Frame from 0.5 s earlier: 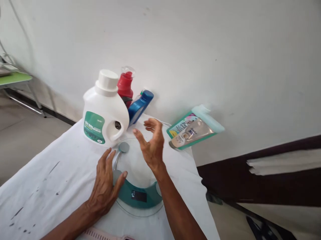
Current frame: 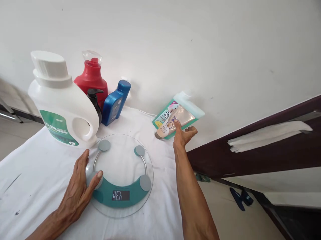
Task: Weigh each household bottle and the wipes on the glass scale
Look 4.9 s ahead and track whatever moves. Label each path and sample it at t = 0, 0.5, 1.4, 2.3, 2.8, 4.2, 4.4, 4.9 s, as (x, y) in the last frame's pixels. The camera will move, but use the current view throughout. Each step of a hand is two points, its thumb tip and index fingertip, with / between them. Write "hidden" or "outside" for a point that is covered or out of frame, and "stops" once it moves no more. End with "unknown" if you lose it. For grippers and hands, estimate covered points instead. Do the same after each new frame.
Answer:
beige Rejoice conditioner tube: (173, 123) (175, 123) (158, 140) (112, 112) stops
translucent green detergent jug: (181, 111) (181, 111) (181, 111) (181, 111) (181, 111) (181, 111) (181, 111) (179, 121)
right hand: (175, 120)/(188, 124) (175, 120)/(187, 122) (150, 142)/(155, 148) (170, 171)/(160, 174) (170, 175)/(168, 161) (170, 113)/(194, 114) (183, 114)/(197, 118) (181, 118)/(185, 128)

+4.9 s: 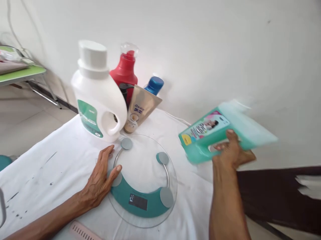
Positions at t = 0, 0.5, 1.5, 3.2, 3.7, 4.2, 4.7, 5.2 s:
white detergent jug with green label: (98, 97) (98, 97) (98, 97) (98, 97) (98, 97) (98, 97) (98, 97) (95, 106)
translucent green detergent jug: (223, 133) (228, 173) (182, 137) (213, 121) (175, 99) (172, 98) (175, 96) (175, 96)
right hand: (229, 129)/(233, 143) (229, 182)/(239, 212) (211, 207)/(186, 205) (248, 123)/(239, 146) (190, 88)/(184, 98) (180, 93)/(181, 101) (135, 132)/(140, 123) (96, 103)/(109, 116)

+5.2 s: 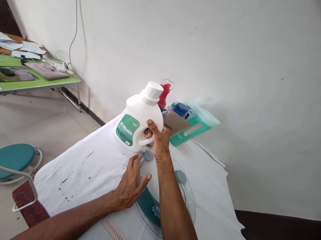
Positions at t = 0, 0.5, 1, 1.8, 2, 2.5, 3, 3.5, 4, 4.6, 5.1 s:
white detergent jug with green label: (140, 120) (184, 115) (214, 188) (223, 181) (223, 181) (223, 181) (227, 182) (243, 151) (233, 147) (244, 146) (244, 146)
beige Rejoice conditioner tube: (174, 123) (174, 123) (174, 123) (174, 123) (174, 123) (174, 123) (174, 123) (174, 123) (174, 123) (167, 129) (204, 150)
left hand: (147, 173)/(143, 157) (146, 173)/(142, 156) (140, 170)/(142, 157) (145, 170)/(142, 156) (146, 171)/(141, 156) (147, 170)/(141, 156) (147, 175)/(143, 156) (148, 175)/(145, 157) (147, 175)/(144, 157) (147, 176)/(145, 158) (149, 176)/(145, 158)
right hand: (146, 119)/(149, 129) (196, 125)/(201, 147) (241, 203)/(242, 227) (234, 229)/(204, 225) (235, 230)/(206, 226) outside/(245, 221) (263, 201)/(257, 216) (292, 156)/(264, 162) (275, 157)/(245, 154) (168, 125)/(167, 125) (201, 150)/(205, 153)

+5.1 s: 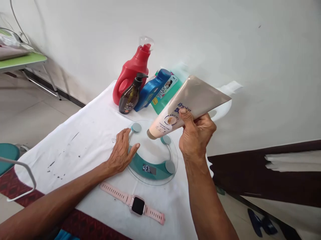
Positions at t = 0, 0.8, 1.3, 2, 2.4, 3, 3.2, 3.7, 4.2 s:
beige Rejoice conditioner tube: (183, 108) (179, 121) (179, 121) (175, 124) (208, 118) (199, 103) (199, 104) (210, 101) (210, 101)
translucent green detergent jug: (170, 88) (170, 88) (170, 88) (170, 88) (170, 88) (170, 88) (170, 88) (180, 86) (197, 92)
left hand: (138, 143)/(132, 130) (139, 143)/(133, 130) (139, 143)/(134, 129) (138, 142)/(131, 129) (136, 142)/(131, 129) (134, 140)/(130, 129) stops
right hand: (180, 107)/(184, 110) (208, 157)/(186, 151) (208, 160)/(189, 156) (161, 142)/(176, 131) (183, 123)/(189, 123) (183, 108)/(193, 110) (188, 108)/(199, 112) (183, 78)/(180, 90) (202, 85)/(200, 99)

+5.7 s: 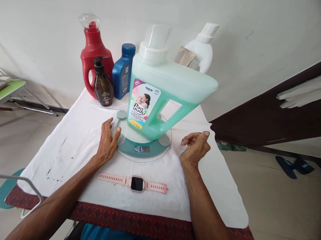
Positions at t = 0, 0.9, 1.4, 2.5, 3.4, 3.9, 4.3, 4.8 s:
beige Rejoice conditioner tube: (187, 58) (187, 58) (187, 58) (187, 58) (169, 64) (163, 66) (172, 60) (171, 62)
translucent green detergent jug: (163, 93) (155, 98) (188, 84) (199, 74) stops
right hand: (212, 130)/(187, 139) (170, 104)/(175, 100) (203, 75)/(206, 94) (180, 77)/(200, 65) unknown

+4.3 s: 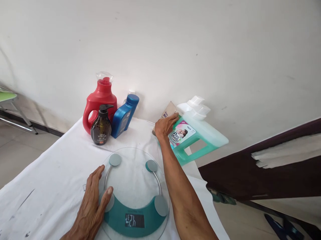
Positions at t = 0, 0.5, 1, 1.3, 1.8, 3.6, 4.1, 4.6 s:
small clear bottle with white cap: (131, 92) (131, 92) (131, 92) (133, 93) (140, 108) (145, 160) (144, 161) (159, 127)
right hand: (162, 119)/(176, 113) (151, 112)/(163, 105) (131, 107)/(133, 106) (130, 107)/(132, 106) (135, 109)/(141, 109) unknown

